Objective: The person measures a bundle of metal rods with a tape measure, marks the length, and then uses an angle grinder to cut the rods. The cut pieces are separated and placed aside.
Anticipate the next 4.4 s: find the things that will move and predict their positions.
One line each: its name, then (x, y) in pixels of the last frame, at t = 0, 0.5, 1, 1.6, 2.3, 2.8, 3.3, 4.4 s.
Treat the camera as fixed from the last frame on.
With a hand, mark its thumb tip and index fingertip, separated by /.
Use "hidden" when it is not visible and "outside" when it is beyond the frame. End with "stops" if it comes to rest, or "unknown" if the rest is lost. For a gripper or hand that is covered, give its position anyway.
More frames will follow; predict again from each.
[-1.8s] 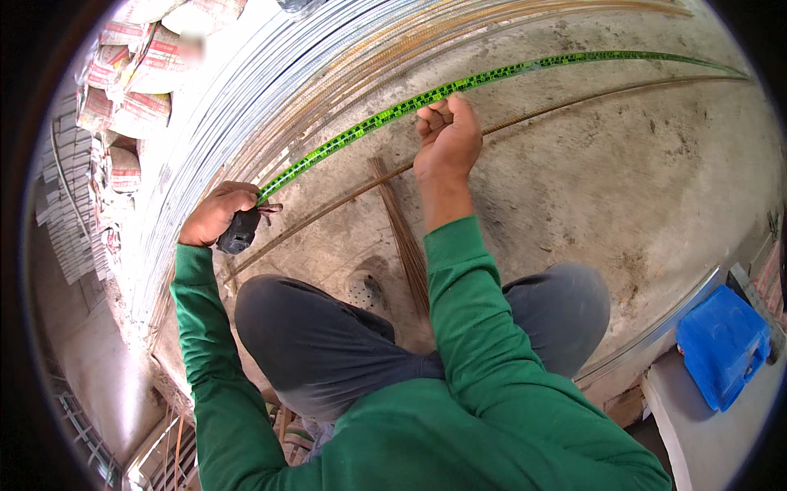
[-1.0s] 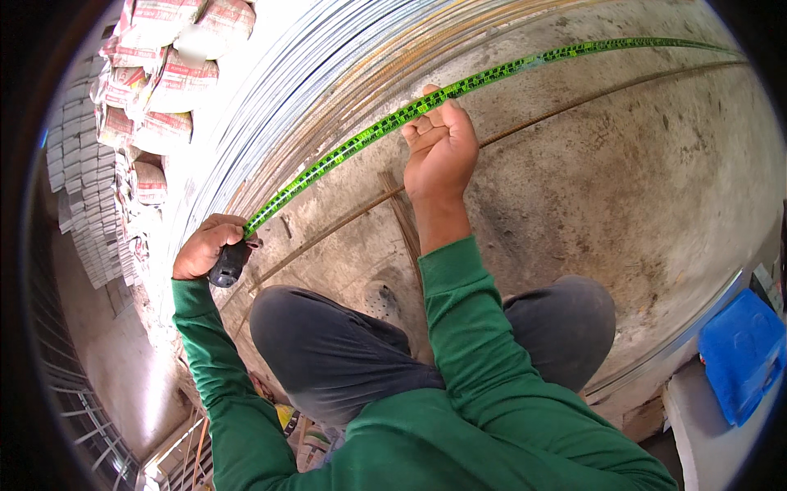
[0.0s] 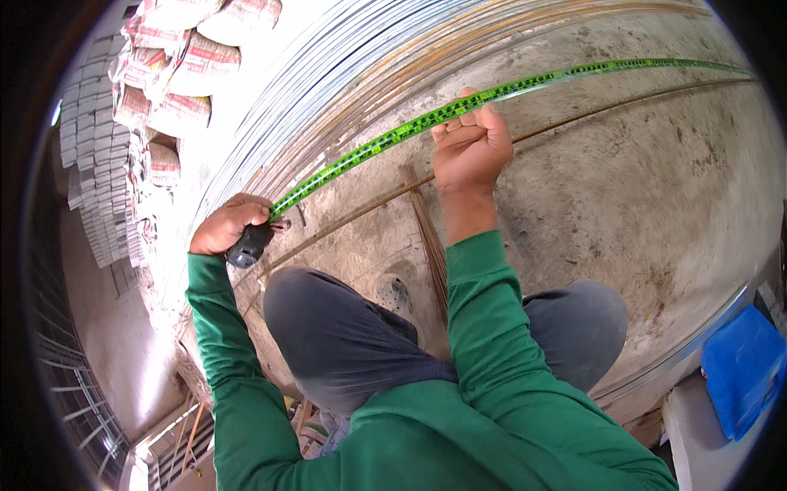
tape measure with black case and green blade: (250, 244) (272, 235) (322, 227) (342, 226) (358, 228) (364, 231) (364, 231) (408, 179)
long rusty metal rod: (516, 139) (516, 139) (486, 152) stops
left hand: (264, 213)/(273, 227) (287, 208)/(298, 215) (335, 206)/(339, 212) (357, 207)/(363, 217) (369, 210)/(370, 216) (376, 212)/(370, 218) (376, 213)/(376, 217) (419, 160)/(424, 165)
right hand: (488, 108)/(464, 91) (464, 136)/(449, 132) (462, 153)/(457, 155) (470, 160)/(467, 163) (473, 164)/(470, 164) (477, 162)/(477, 162) (480, 162)/(479, 163) (474, 161)/(467, 162)

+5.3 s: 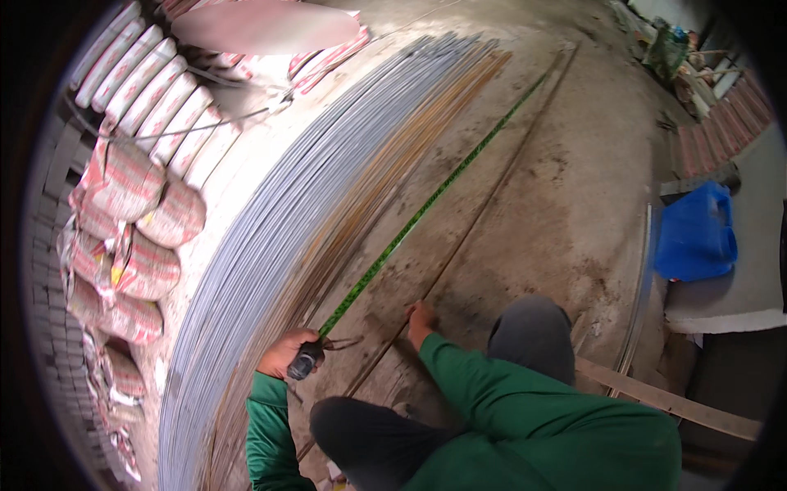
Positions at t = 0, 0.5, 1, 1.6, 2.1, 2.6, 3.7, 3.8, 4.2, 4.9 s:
tape measure with black case and green blade: (305, 360) (287, 366) (283, 432) (299, 431) (304, 419) (311, 413) (317, 410) (319, 407) (332, 404) (285, 404)
long rusty metal rod: (440, 273) (427, 301) (403, 318) (411, 307) (419, 296) (412, 297) stops
left hand: (318, 333)/(328, 345) (284, 339)/(297, 346) (269, 410)/(285, 407) (285, 412)/(302, 411) (295, 405)/(308, 405) (304, 404)/(316, 404) (310, 403)/(321, 403) (314, 401)/(325, 401) (322, 396)/(331, 394) (276, 381)/(290, 386)
right hand: (417, 303)/(410, 312) (419, 310)/(410, 317) (390, 333)/(384, 341) (396, 323)/(386, 328) (400, 314)/(400, 320) (393, 323)/(394, 325) (389, 325)/(399, 336) (390, 325)/(398, 335) (392, 331)/(394, 336) (394, 320)/(392, 328)

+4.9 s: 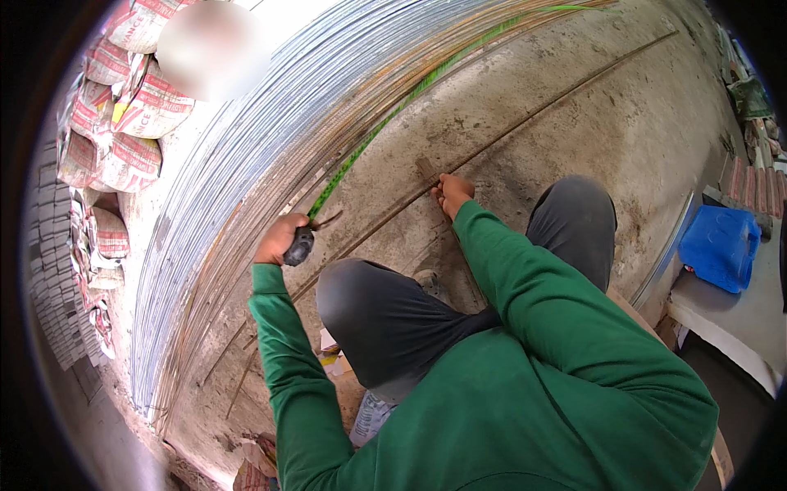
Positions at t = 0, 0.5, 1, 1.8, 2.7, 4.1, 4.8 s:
tape measure with black case and green blade: (299, 244) (263, 183) (415, 311) hidden hidden hidden hidden
left hand: (297, 212)/(310, 221) (274, 140)/(293, 158) (433, 265)/(455, 279) unknown
right hand: (448, 176)/(442, 184) (487, 83)/(465, 86) (495, 86)/(483, 100) (718, 45)/(715, 38) unknown

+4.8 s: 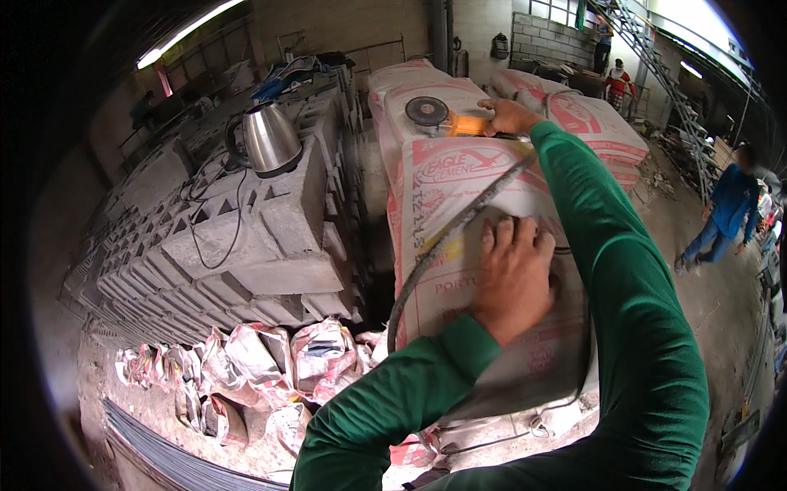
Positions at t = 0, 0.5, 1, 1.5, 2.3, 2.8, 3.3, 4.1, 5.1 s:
tape measure with black case and green blade: (507, 228) (499, 228) (528, 250) (587, 276) hidden hidden hidden hidden hidden
orange and black angle grinder: (462, 123) (459, 123) (569, 88) (626, 373) outside outside outside hidden hidden
left hand: (545, 270)/(543, 243) (537, 262)/(542, 242) (532, 255)/(533, 225) (604, 291)/(602, 244) outside outside outside unknown
right hand: (489, 133)/(482, 105) (471, 135)/(479, 121) (553, 111)/(573, 105) unknown

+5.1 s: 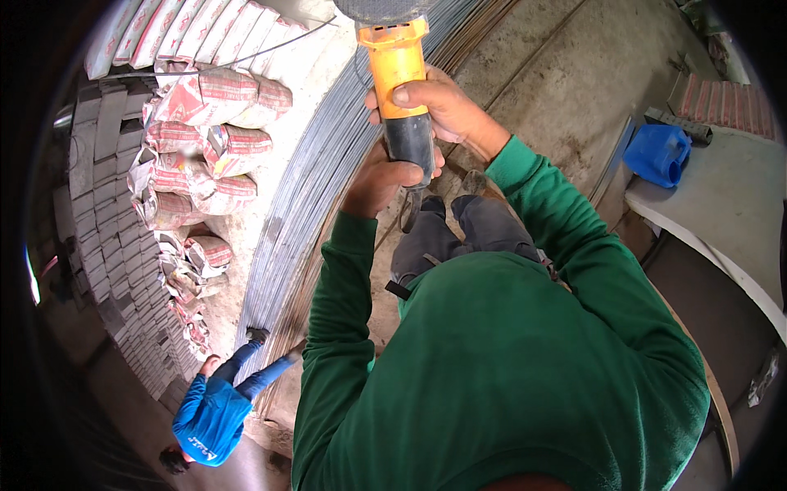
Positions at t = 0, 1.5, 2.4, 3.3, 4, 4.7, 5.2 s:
orange and black angle grinder: (398, 76) (353, 51) (383, 88) (413, 82) (468, 89) (482, 139) (479, 154)
left hand: (417, 172)/(431, 139) (378, 125)/(370, 113) (397, 121)/(380, 105) (413, 121)/(398, 104) (422, 177)/(421, 162) (356, 191)/(357, 190) (369, 194)/(367, 191)
right hand: (396, 93)/(374, 81) (339, 74)/(337, 57) (378, 73)/(375, 73) (410, 76)/(404, 73) (462, 91)/(459, 89) (480, 146)/(482, 141) (478, 165)/(481, 158)

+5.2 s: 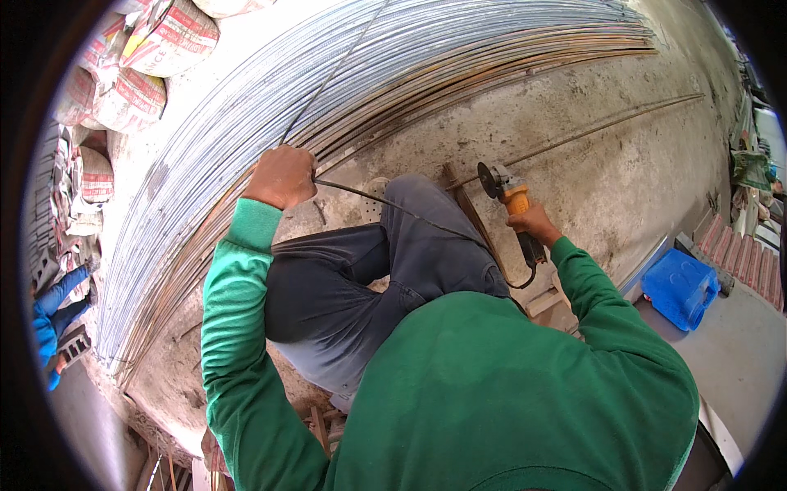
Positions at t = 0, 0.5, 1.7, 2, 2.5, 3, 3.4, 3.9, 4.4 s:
left hand: (303, 188)/(302, 181) (311, 186)/(307, 178) (312, 200)/(305, 191) (315, 198)/(313, 190) (328, 184)/(338, 156) (319, 187)/(325, 158) (317, 190)/(323, 163) (314, 191)/(318, 166) (311, 192)/(315, 168)

